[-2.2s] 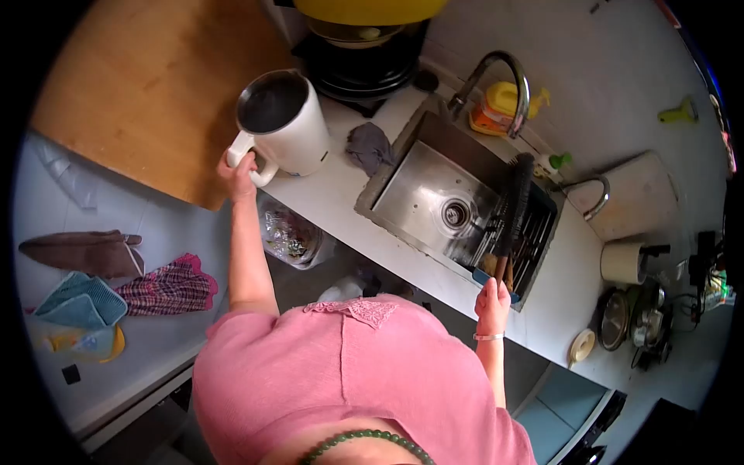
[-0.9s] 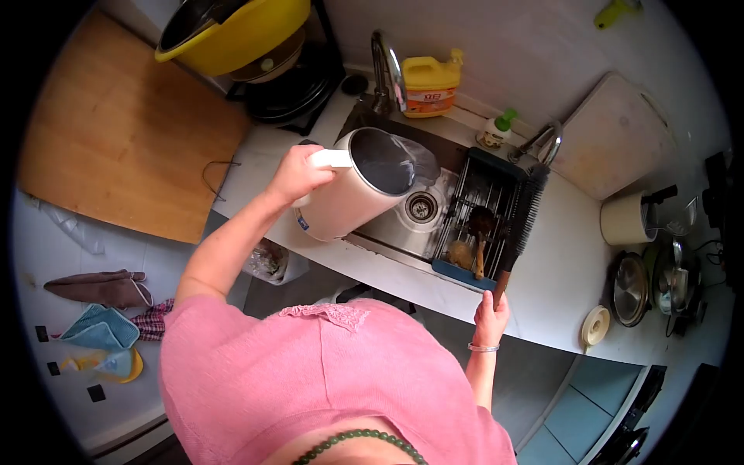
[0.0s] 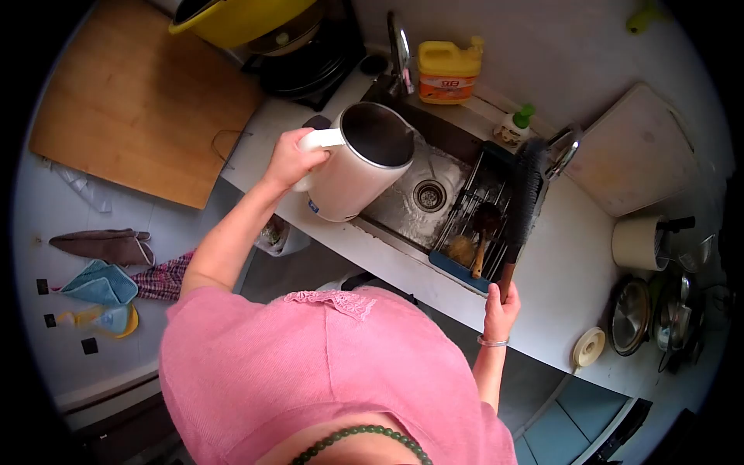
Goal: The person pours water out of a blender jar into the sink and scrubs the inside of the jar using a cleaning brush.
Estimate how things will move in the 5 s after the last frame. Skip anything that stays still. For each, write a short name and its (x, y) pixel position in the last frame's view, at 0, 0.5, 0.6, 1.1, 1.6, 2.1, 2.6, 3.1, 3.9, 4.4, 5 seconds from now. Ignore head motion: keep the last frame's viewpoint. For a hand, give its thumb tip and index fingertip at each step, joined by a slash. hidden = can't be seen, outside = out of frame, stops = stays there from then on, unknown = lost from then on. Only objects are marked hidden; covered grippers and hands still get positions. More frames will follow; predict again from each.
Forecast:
white blender jar: (360, 162) (350, 147) (352, 146) (392, 149) (393, 154) (382, 158) stops
black brush with wooden handle: (520, 221) (510, 203) (509, 203) (486, 218) (458, 198) (389, 151) (367, 136) (389, 145) (387, 141) (393, 162) (387, 150)
left hand: (325, 154)/(326, 149) (305, 157)/(304, 148) (309, 156)/(307, 147) (367, 158)/(364, 154) (365, 177)/(362, 172) (359, 186)/(355, 176) (354, 186)/(359, 176) stops
right hand: (492, 282)/(493, 290) (486, 273)/(492, 283) (486, 273)/(490, 282) (472, 279)/(479, 287) (474, 254)/(481, 242) (413, 158)/(412, 149) (371, 128)/(369, 137) (398, 139)/(400, 143) (413, 148)/(416, 149) (407, 174)/(399, 175) (387, 149)/(393, 143)

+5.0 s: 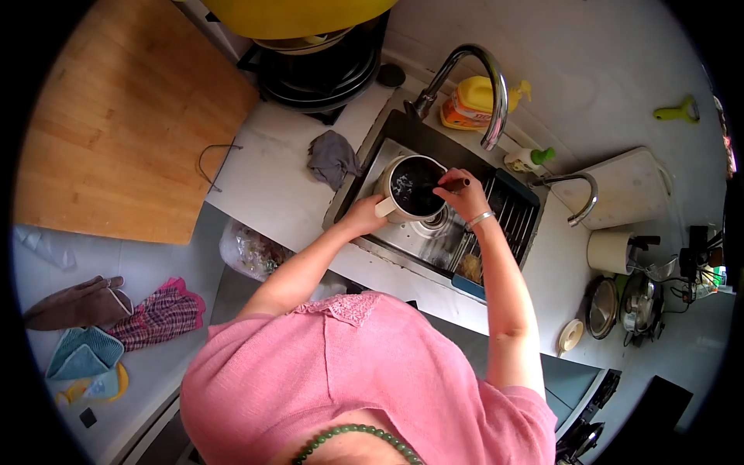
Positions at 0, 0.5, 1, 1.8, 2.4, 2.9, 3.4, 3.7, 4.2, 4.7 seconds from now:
black brush with wooden handle: (434, 189) (429, 194) (432, 195) (427, 197) (417, 185) (436, 193) (426, 186) (434, 180) (416, 188) (440, 196)
left hand: (383, 216)/(385, 204) (384, 217)/(386, 204) (383, 218)/(383, 205) (384, 217)/(383, 205) (386, 217)/(384, 203) (384, 208)/(378, 198) (372, 192)/(380, 180) (379, 184)/(382, 173) (371, 182)/(375, 176) (377, 190)/(376, 174)
right hand: (435, 189)/(440, 182) (428, 188)/(430, 184) (435, 196)/(436, 192) (429, 200)/(427, 195) (418, 186)/(418, 184) (441, 193)/(438, 187) (433, 189)/(428, 185) (444, 157)/(441, 158) (415, 187)/(411, 185) (446, 197)/(442, 191)

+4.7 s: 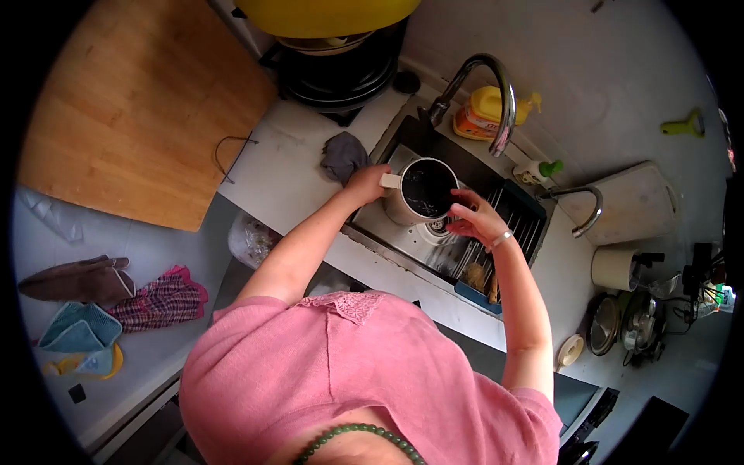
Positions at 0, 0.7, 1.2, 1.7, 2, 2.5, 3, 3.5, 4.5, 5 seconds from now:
black brush with wooden handle: (448, 200) (438, 195) (448, 182) (452, 188) (437, 195) (461, 188) (458, 190) (444, 182) (441, 193) (441, 191)
right hand: (453, 201)/(449, 195) (453, 211)/(443, 205) (454, 182)/(462, 179) (472, 186)/(470, 186) (450, 205)/(446, 202) (498, 191)/(486, 186) (470, 187)/(472, 182) (452, 170)/(452, 173) (452, 195)/(445, 193) (438, 186)/(449, 183)

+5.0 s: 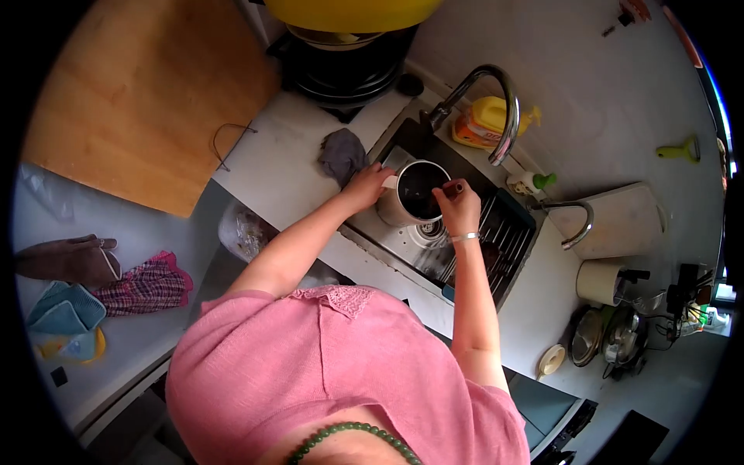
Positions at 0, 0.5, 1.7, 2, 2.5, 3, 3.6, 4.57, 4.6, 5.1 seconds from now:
white blender jar: (415, 194) (413, 194) (415, 194) (417, 194) (420, 198) (428, 217) (436, 220) (457, 230) (456, 230) (440, 241)
black brush with wooden handle: (437, 195) (430, 185) (453, 183) (434, 214) (480, 225) (540, 280) (536, 291) (539, 278) (539, 277) (529, 284)
left hand: (380, 189)/(393, 175) (383, 188)/(393, 176) (383, 190)/(394, 175) (382, 191)/(393, 175) (386, 198)/(384, 189) (432, 204)/(434, 198) (453, 210)/(448, 204) (423, 232)/(420, 229) (422, 234)/(419, 230) (388, 260)/(387, 256)
right hand: (434, 190)/(445, 188) (432, 185)/(431, 180) (473, 173)/(481, 186) (429, 215)/(435, 216) (511, 246)/(512, 241) (552, 308)/(554, 305) (549, 315)/(549, 312) (573, 308)/(570, 298) (575, 307)/(572, 297) (536, 297)/(541, 291)

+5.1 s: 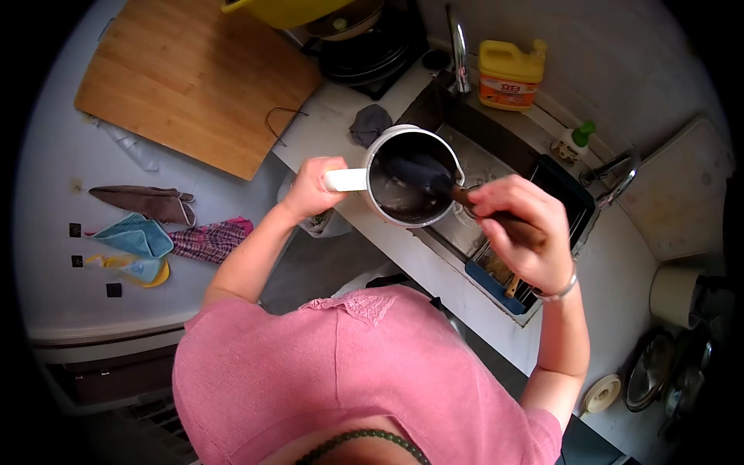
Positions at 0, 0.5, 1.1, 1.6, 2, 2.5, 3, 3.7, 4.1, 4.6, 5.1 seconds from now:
white blender jar: (410, 176) (392, 170) (378, 166) (350, 182) (331, 191) (344, 192) (326, 189) (313, 202) (314, 204) (308, 209) (306, 203)
black brush with wooden handle: (462, 195) (407, 183) (380, 164) (343, 176) (317, 186) (286, 200) (298, 221) (292, 207) (296, 209) (288, 199) (274, 194)
left hand: (347, 187)/(342, 181) (333, 189)/(328, 182) (324, 191)/(318, 185) (323, 230)/(311, 226) (302, 267)/(311, 245) (314, 275)/(312, 265) (287, 256)/(292, 243) (288, 238)/(284, 226) (284, 222)/(283, 213) (279, 239)/(283, 227) (286, 237)/(280, 224)
right hand: (488, 224)/(488, 210) (418, 188)/(426, 184) (394, 181)/(383, 170) (354, 177)/(351, 169) (328, 189)/(324, 184) (286, 209)/(287, 205) (296, 225)/(299, 216) (295, 225)/(290, 215) (296, 212)/(302, 210) (289, 207)/(290, 199) (276, 196)/(276, 188)

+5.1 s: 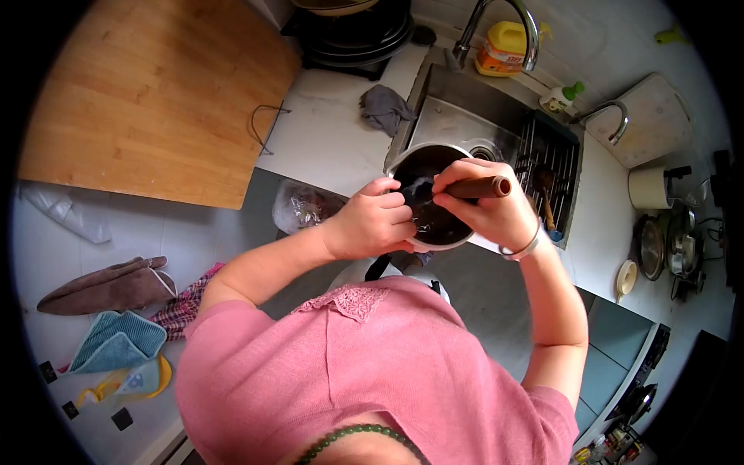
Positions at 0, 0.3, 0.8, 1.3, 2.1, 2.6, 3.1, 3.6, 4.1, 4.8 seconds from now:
white blender jar: (432, 196) (422, 173) (422, 173) (418, 166) (410, 167) (412, 171) (413, 174) (418, 182) (427, 193) (427, 196)
black brush with wooden handle: (442, 189) (446, 172) (447, 164) (444, 147) (424, 186) (424, 196) (424, 165) (428, 200) (425, 174) (459, 225)
left hand: (410, 247)/(402, 233) (435, 230)/(427, 219) (387, 219)/(388, 201) (406, 228)/(404, 208) (377, 217)/(371, 204) (368, 218)/(379, 189) (396, 231)/(386, 213) (375, 220)/(382, 199) (401, 249)/(397, 233) (375, 207)/(368, 179)
right hand: (444, 191)/(447, 181) (455, 187)/(454, 176) (444, 166)/(453, 159) (440, 151)/(450, 144) (414, 189)/(408, 183) (423, 202)/(414, 195) (418, 171)/(423, 164) (425, 199)/(420, 199) (408, 188)/(421, 183) (465, 240)/(456, 231)

